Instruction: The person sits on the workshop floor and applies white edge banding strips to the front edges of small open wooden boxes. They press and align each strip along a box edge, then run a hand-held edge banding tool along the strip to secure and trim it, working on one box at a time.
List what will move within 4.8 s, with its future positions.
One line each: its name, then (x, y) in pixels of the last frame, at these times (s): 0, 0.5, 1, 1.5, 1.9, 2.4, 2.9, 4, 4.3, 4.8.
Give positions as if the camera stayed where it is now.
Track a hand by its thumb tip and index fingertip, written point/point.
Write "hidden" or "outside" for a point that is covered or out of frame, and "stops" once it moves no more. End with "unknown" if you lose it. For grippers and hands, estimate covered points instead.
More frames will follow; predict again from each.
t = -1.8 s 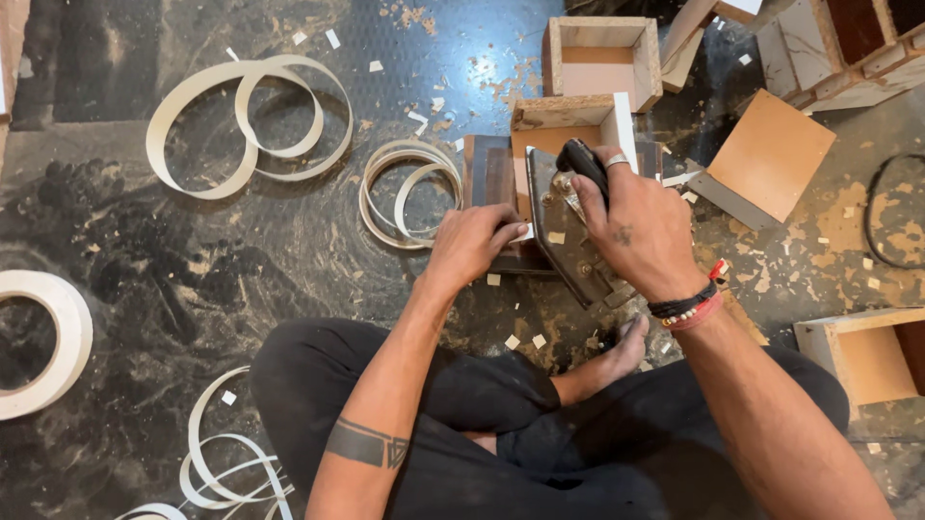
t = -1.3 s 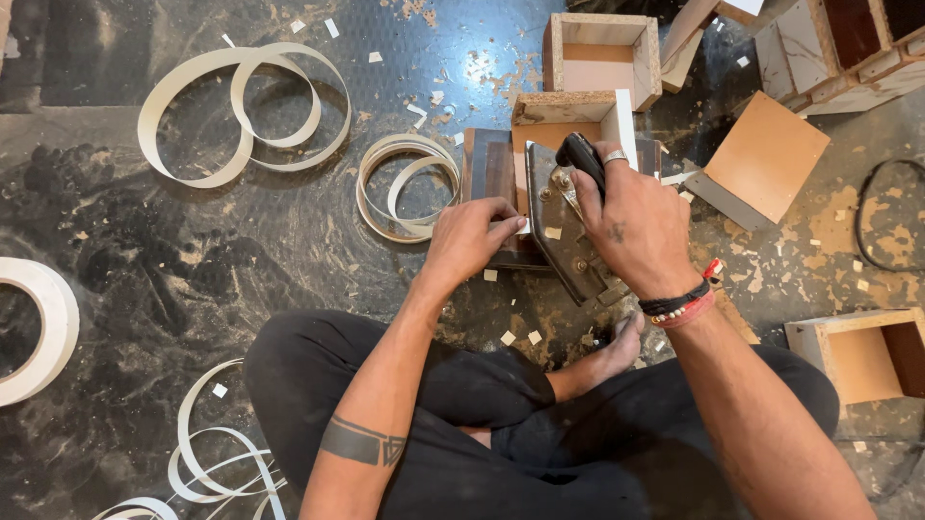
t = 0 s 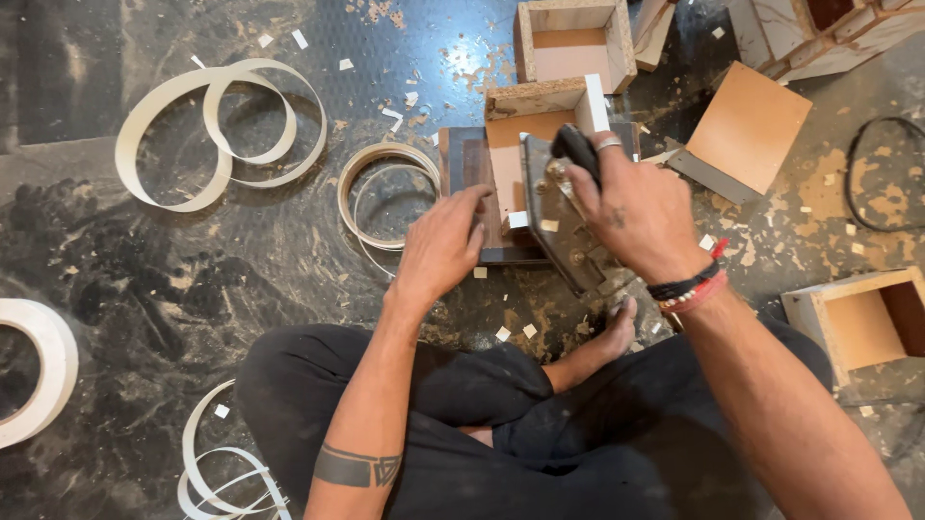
black-handled metal clothes iron: (574, 209) (557, 209) (602, 215) (722, 261) (710, 265) (728, 269) stops
small open wooden box with white-banded edges: (542, 144) (542, 144) (541, 155) (556, 157) (557, 148) (551, 149) (556, 135) (576, 150) (583, 158) (577, 166)
left hand: (479, 227)/(484, 194) (444, 192)/(459, 165) (509, 214)/(507, 192) (540, 236)/(541, 207) (539, 224)/(545, 200) (527, 227)/(524, 199) (517, 216)/(511, 191) (543, 218)/(541, 196) (547, 223)/(549, 200) (551, 236)/(545, 214)
right hand: (573, 170)/(597, 141) (544, 172)/(571, 149) (592, 174)/(621, 153) (723, 225)/(739, 206) (714, 248)/(723, 247) (593, 174)/(596, 163) (486, 141)/(501, 106) (561, 217)/(558, 157) (546, 231)/(552, 160) (598, 200)/(613, 145)

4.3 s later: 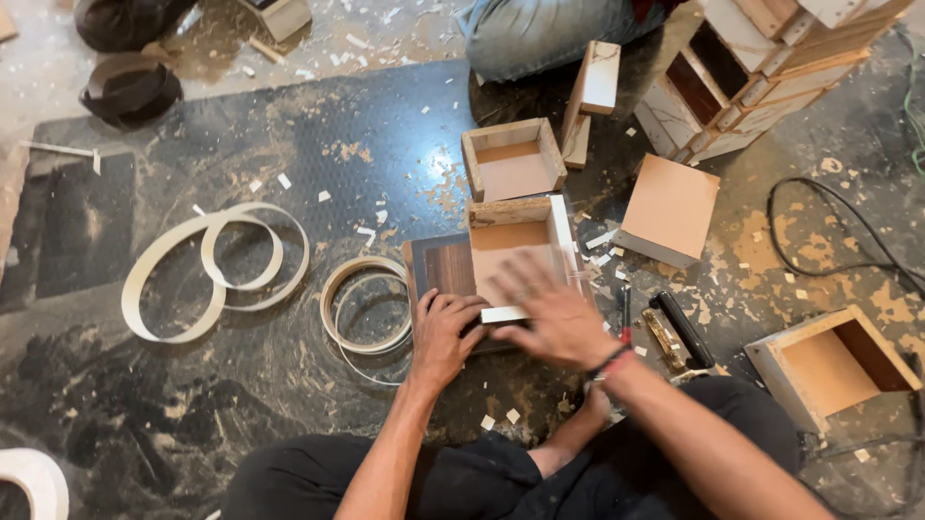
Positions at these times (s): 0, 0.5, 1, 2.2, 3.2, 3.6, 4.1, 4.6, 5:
small open wooden box with white-banded edges: (520, 260) (517, 270) (528, 276) (512, 278) (513, 280) (514, 278) stops
left hand: (491, 325)/(490, 304) (495, 337)/(488, 317) (503, 346)/(494, 326) (509, 355)/(500, 334) (509, 356)/(499, 335) (507, 356)/(496, 335) (510, 349)/(498, 329) stops
right hand: (488, 334)/(484, 271) (529, 300)/(534, 252) (610, 300)/(601, 293) (595, 305)/(595, 302) (589, 297)/(586, 296) (595, 285)/(590, 281) (588, 283)/(582, 281) (601, 292)/(597, 292) (616, 218)/(615, 205)

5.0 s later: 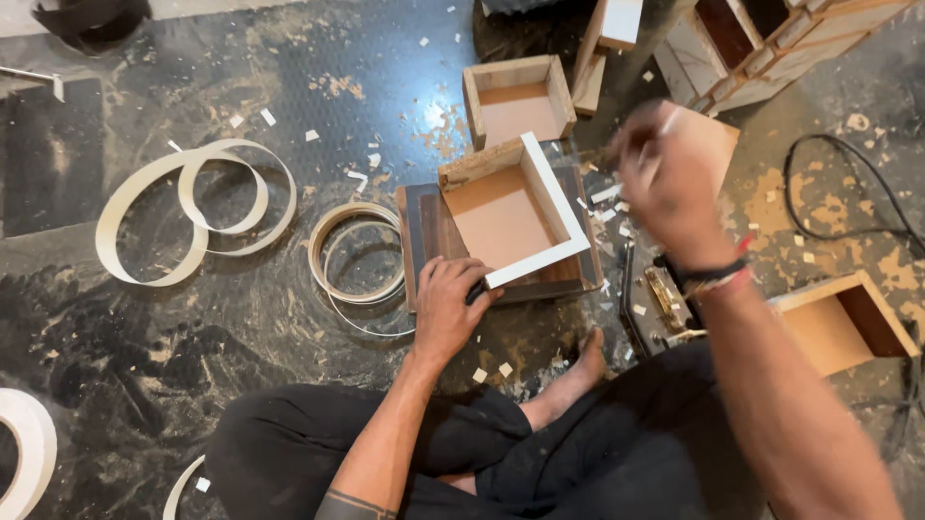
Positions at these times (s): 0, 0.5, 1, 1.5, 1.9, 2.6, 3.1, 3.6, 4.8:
small open wooden box with white-banded edges: (509, 212) (498, 205) (508, 215) (515, 257) (513, 234) (512, 212) stops
left hand: (496, 293)/(488, 273) (494, 280)/(483, 259) (490, 298)/(478, 263) (525, 338)/(542, 318) (460, 284)/(473, 270) (406, 313)/(400, 294) (389, 259)/(386, 247) (506, 312)/(497, 286) (520, 277)/(526, 262)
right hand: (627, 153)/(627, 137) (508, 169)/(525, 107) (434, 302)/(423, 241) (582, 186)/(605, 168) (597, 202)/(605, 184) (529, 277)/(535, 247) (537, 273)/(541, 253) (537, 297)/(539, 276) (578, 264)/(582, 241)

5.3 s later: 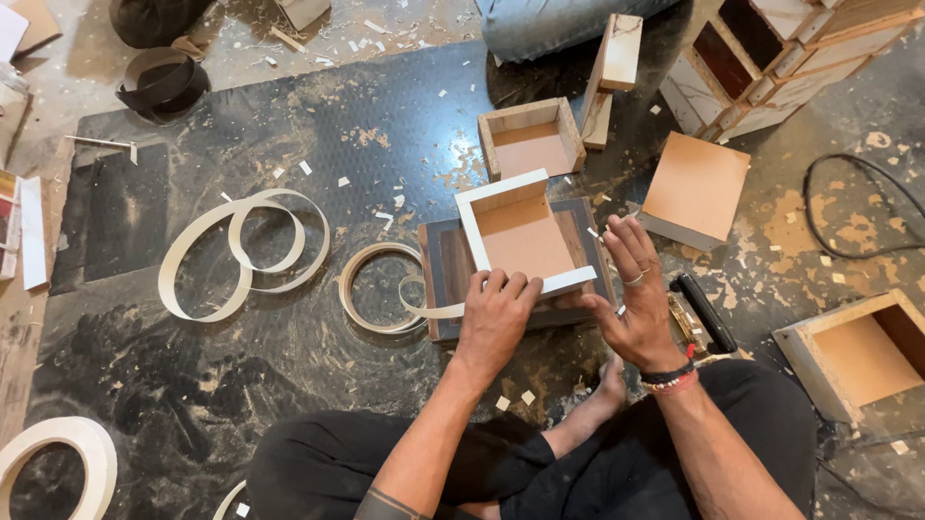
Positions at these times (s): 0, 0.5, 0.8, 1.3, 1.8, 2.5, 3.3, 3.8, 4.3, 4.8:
black-handled metal clothes iron: (687, 321) (687, 321) (687, 321) (687, 321) (687, 321) (687, 321) (688, 328) (671, 319) (604, 286) (576, 286)
small open wooden box with white-banded edges: (523, 238) (524, 241) (522, 240) (522, 243) (523, 241) (525, 240) (528, 243) (521, 243) (506, 248) (503, 246)
small coil of white edge banding: (384, 287) (382, 291) (380, 292) (381, 294) (381, 292) (384, 293) (384, 295) (374, 297) (362, 301) (362, 298)
left hand: (521, 300)/(535, 280) (522, 301)/(534, 284) (522, 303)/(534, 284) (521, 304)/(534, 285) (524, 302)/(536, 284) (523, 303)/(537, 285) (529, 305)/(540, 288) (523, 307)/(535, 290) (513, 311)/(525, 294) (506, 312)/(517, 294)
right hand: (582, 298)/(608, 235) (588, 284)/(599, 234) (588, 285)/(604, 233) (599, 284)/(624, 239) (654, 254)/(641, 265) (641, 273)/(706, 203) (678, 305)/(693, 308) (671, 285)/(685, 264) (608, 245)/(623, 222) (570, 241)/(592, 221)

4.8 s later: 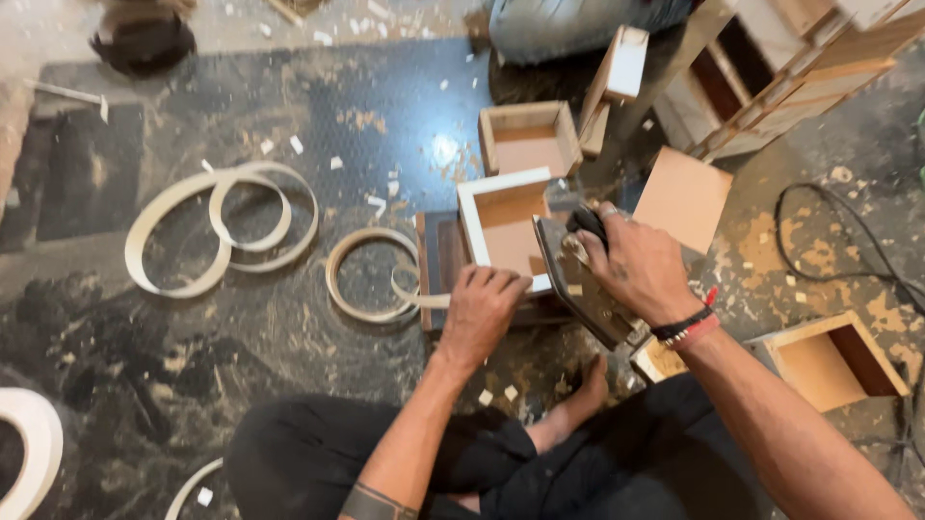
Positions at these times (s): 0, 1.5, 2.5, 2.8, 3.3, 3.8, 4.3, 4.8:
black-handled metal clothes iron: (585, 274) (527, 300) (535, 293) (535, 291) (533, 294) (532, 295) (598, 280) (672, 325)
left hand: (514, 297)/(525, 281) (472, 305)/(486, 283) (486, 291)/(478, 289) (490, 290)/(479, 292) (496, 307)/(486, 307) (451, 290)/(441, 293) (510, 305)/(505, 287) (512, 304)/(513, 286)
right hand: (582, 233)/(602, 216) (516, 255)/(539, 233) (515, 250)/(546, 253) (517, 250)/(545, 248) (518, 251)/(546, 253) (517, 257)/(547, 259) (597, 239)/(622, 220) (663, 293)/(680, 281)

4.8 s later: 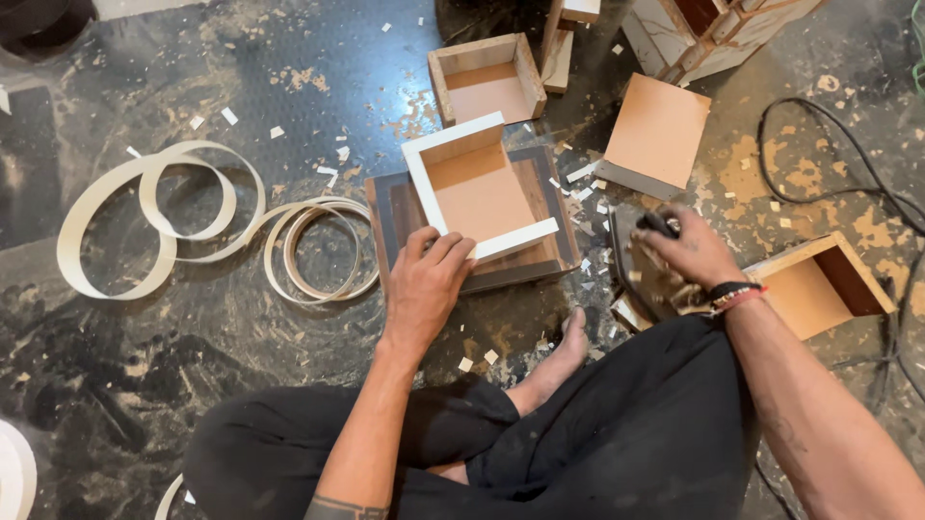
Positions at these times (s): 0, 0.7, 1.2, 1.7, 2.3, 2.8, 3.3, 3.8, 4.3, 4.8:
small open wooden box with white-banded edges: (476, 188) (477, 176) (465, 182) (471, 167) (469, 183) (469, 188) (475, 188) (473, 189) stops
left hand: (471, 263)/(469, 244) (470, 255)/(465, 234) (465, 256)/(457, 228) (448, 232)/(413, 191) (455, 244)/(429, 204) (452, 246)/(425, 207) (455, 248)/(441, 213) stops
right hand: (635, 232)/(653, 218) (548, 240)/(546, 204) (514, 242)/(514, 225) (444, 194)/(467, 194) (521, 154)/(502, 174) (539, 227)/(539, 231) (543, 227)/(544, 241) (556, 234)/(554, 241) (557, 234)/(568, 243) (545, 232)/(560, 237)

